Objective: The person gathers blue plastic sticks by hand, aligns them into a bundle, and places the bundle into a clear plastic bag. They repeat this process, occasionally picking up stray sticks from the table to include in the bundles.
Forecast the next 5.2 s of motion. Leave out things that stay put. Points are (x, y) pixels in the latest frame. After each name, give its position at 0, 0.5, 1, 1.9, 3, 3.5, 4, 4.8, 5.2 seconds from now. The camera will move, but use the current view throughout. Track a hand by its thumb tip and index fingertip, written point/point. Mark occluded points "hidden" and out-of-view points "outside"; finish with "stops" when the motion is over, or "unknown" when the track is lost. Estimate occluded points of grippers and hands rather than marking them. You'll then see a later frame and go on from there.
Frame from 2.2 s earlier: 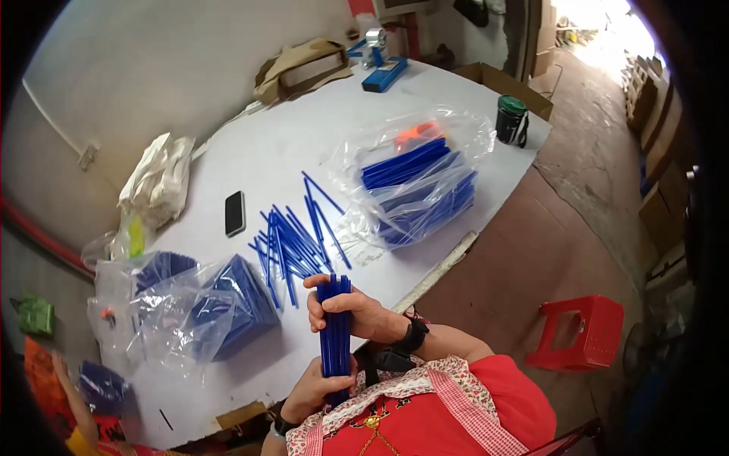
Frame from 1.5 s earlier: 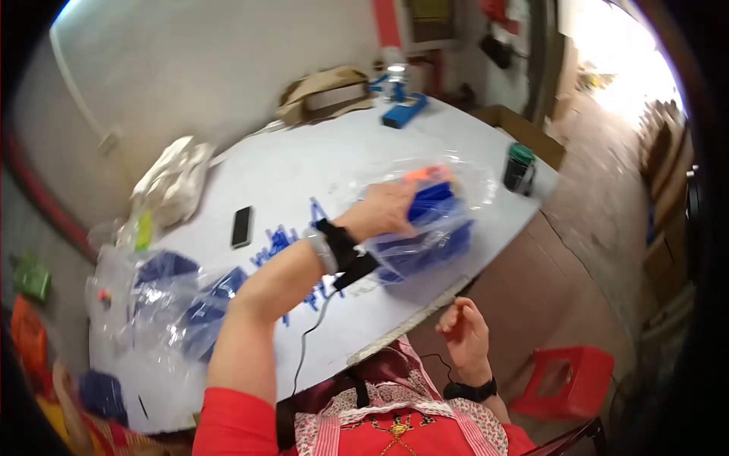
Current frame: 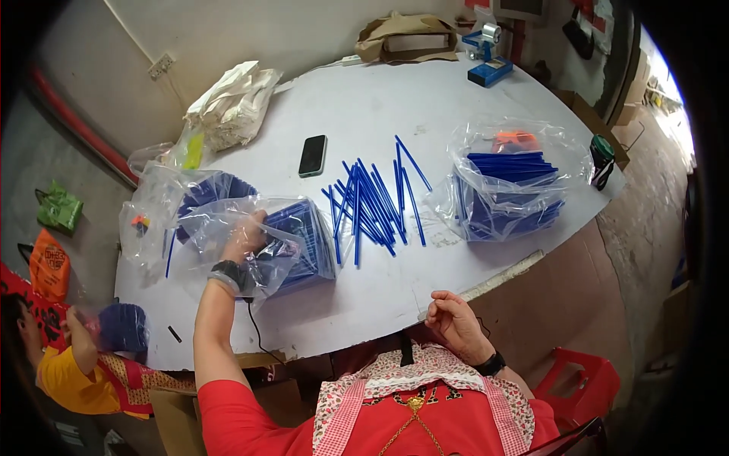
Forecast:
bundle of blue plastic sticks: (277, 231) (268, 230) (136, 202) (387, 308) (387, 301) stops
left hand: (264, 236)/(265, 216) (263, 242)/(266, 225) (175, 218)/(167, 203) (387, 325)/(394, 307) (374, 317)/(377, 298) (373, 320)/(378, 297) (369, 313)/(377, 294) (366, 312)/(373, 291) (400, 315)/(391, 291)
right hand: (440, 300)/(436, 294) (442, 305)/(438, 299) (431, 301)/(422, 293) (425, 251)/(388, 260) (412, 257)/(386, 257) (415, 264)/(390, 263) (414, 264)/(391, 264) (414, 265)/(391, 260) (390, 265)/(377, 260)

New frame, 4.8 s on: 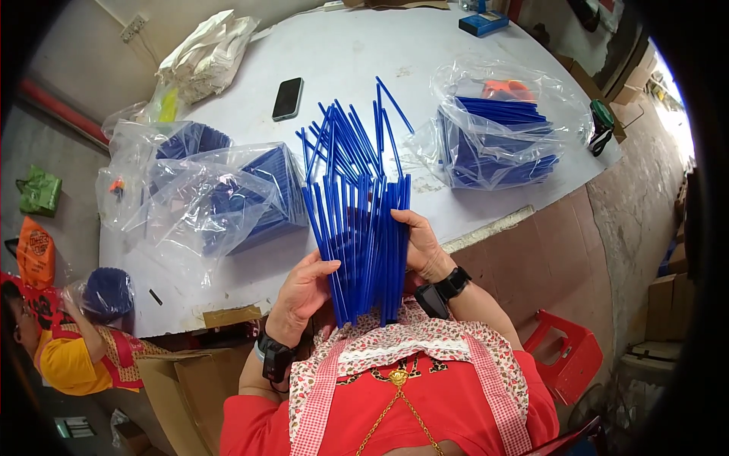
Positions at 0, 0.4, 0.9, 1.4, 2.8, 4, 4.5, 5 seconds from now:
bundle of blue plastic sticks: (362, 249) (364, 246) (359, 257) (327, 224) (334, 221) (340, 221) (340, 222) (341, 201)
left hand: (339, 262)/(347, 238) (377, 265)/(368, 239) (370, 277)/(375, 261) (344, 276)/(347, 255) (343, 269)/(342, 246) (339, 264)/(334, 239) (331, 257)/(329, 234) (366, 258)/(338, 223)
right hand: (392, 211)/(367, 205) (366, 210)/(353, 206) (352, 216)/(335, 208) (362, 168)/(329, 172) (383, 167)/(341, 169) (381, 173)/(345, 174) (381, 175)/(346, 174) (353, 191)/(349, 175)

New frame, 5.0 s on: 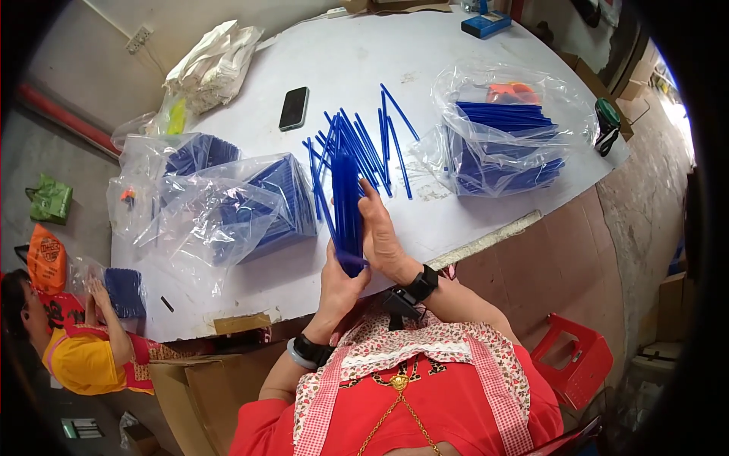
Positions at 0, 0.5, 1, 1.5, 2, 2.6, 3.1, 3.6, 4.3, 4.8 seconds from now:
bundle of blue plastic sticks: (347, 211) (353, 204) (314, 229) (352, 216) (346, 226) (349, 228) (345, 228) (355, 218) (347, 239) (343, 232)
single blue plastic stick: hidden (368, 278) (385, 259) (384, 198) (382, 199) (383, 199) (383, 200) hidden hidden hidden
left hand: (373, 266)/(345, 232) (365, 253)/(348, 230) (335, 269)/(323, 251) (368, 261)/(341, 234) (348, 259)/(339, 240) (340, 256)/(336, 242) (331, 253)/(334, 242) (364, 258)/(349, 236) (331, 275)/(357, 266) (360, 284)/(363, 267)
right hand: (359, 201)/(356, 184) (359, 202)/(363, 188) (378, 271)/(363, 264) (344, 213)/(335, 204) (349, 211)/(335, 206) (358, 204)/(337, 208) (363, 202)/(341, 206) (357, 204)/(346, 204) (359, 265)/(356, 245) (346, 227)/(331, 219)

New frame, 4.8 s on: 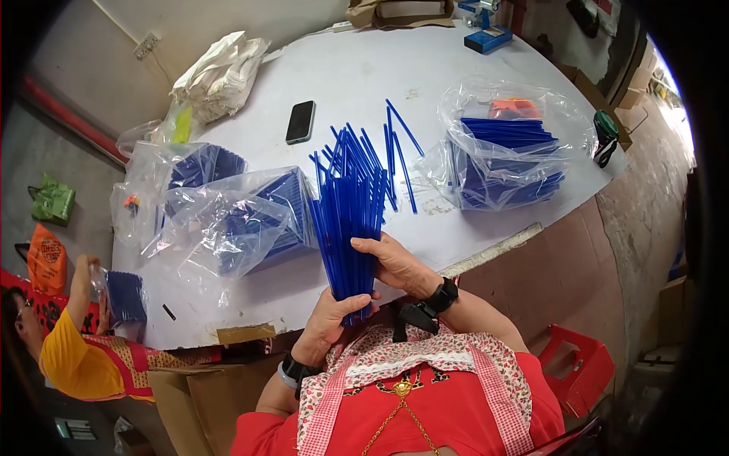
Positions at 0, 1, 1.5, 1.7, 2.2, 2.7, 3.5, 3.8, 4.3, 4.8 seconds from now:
bundle of blue plastic sticks: (350, 245) (353, 249) (352, 249) (354, 247) (367, 265) (375, 256) (390, 298) (379, 288) (360, 281) (362, 279)
left hand: (366, 296)/(368, 280) (361, 295)/(365, 282) (353, 289)/(359, 278) (353, 287)/(360, 277) (394, 305)/(396, 291) (391, 306)/(378, 287) (405, 328)/(409, 322) (400, 318)/(403, 311) (370, 301)/(371, 290) (362, 300)/(363, 288)
right hand: (352, 240)/(337, 233) (371, 243)/(339, 230) (373, 241)/(346, 229) (374, 239)/(348, 225) (371, 258)/(349, 242) (362, 258)/(363, 233) (388, 221)/(367, 218) (377, 215)/(362, 191) (364, 247)/(349, 235) (374, 248)/(348, 236)

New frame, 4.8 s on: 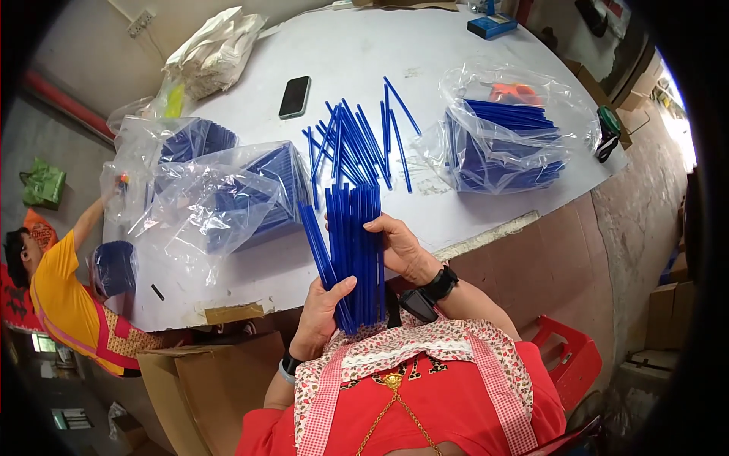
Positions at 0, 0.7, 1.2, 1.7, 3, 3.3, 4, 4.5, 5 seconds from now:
bundle of blue plastic sticks: (354, 258) (355, 258) (357, 259) (359, 259) (351, 261) (353, 254) (399, 244) (361, 256) (355, 253)
left hand: (353, 279)/(355, 267) (344, 274)/(348, 264) (341, 273)/(348, 261) (350, 277)/(350, 261) (344, 280)/(342, 263) (342, 270)/(341, 255) (336, 186)/(336, 177) (363, 275)/(361, 257) (347, 275)/(349, 258)
right hand: (367, 226)/(340, 213) (370, 212)/(346, 213) (378, 201)/(351, 203) (379, 204)/(347, 203) (360, 225)/(347, 213) (369, 220)/(364, 209) (397, 208)/(392, 194) (381, 209)/(356, 202) (387, 193)/(351, 197)

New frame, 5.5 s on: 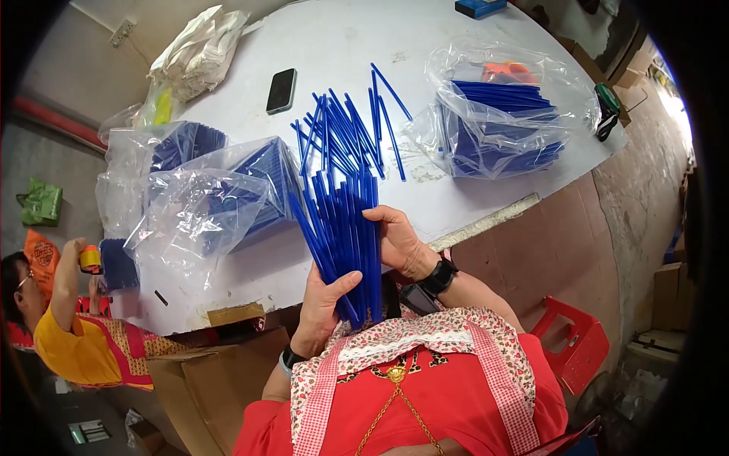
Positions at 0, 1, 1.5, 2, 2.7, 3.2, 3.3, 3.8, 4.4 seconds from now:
bundle of blue plastic sticks: (349, 249) (297, 143) (343, 238) (346, 244) (350, 247) stops
left hand: (358, 272)/(349, 251) (317, 165)/(311, 154) (350, 252)/(351, 235) (340, 262)/(345, 242) (346, 262)/(349, 246) (335, 260)/(338, 243) (337, 260)/(339, 243) (342, 262)/(345, 247) (373, 267)/(362, 243)
right hand: (368, 207)/(340, 204) (385, 195)/(376, 183) (368, 204)/(351, 195) (368, 206)/(351, 201) (358, 217)/(346, 208) (366, 212)/(347, 205) (365, 212)/(347, 204) (362, 215)/(348, 206) (351, 211)/(352, 192)

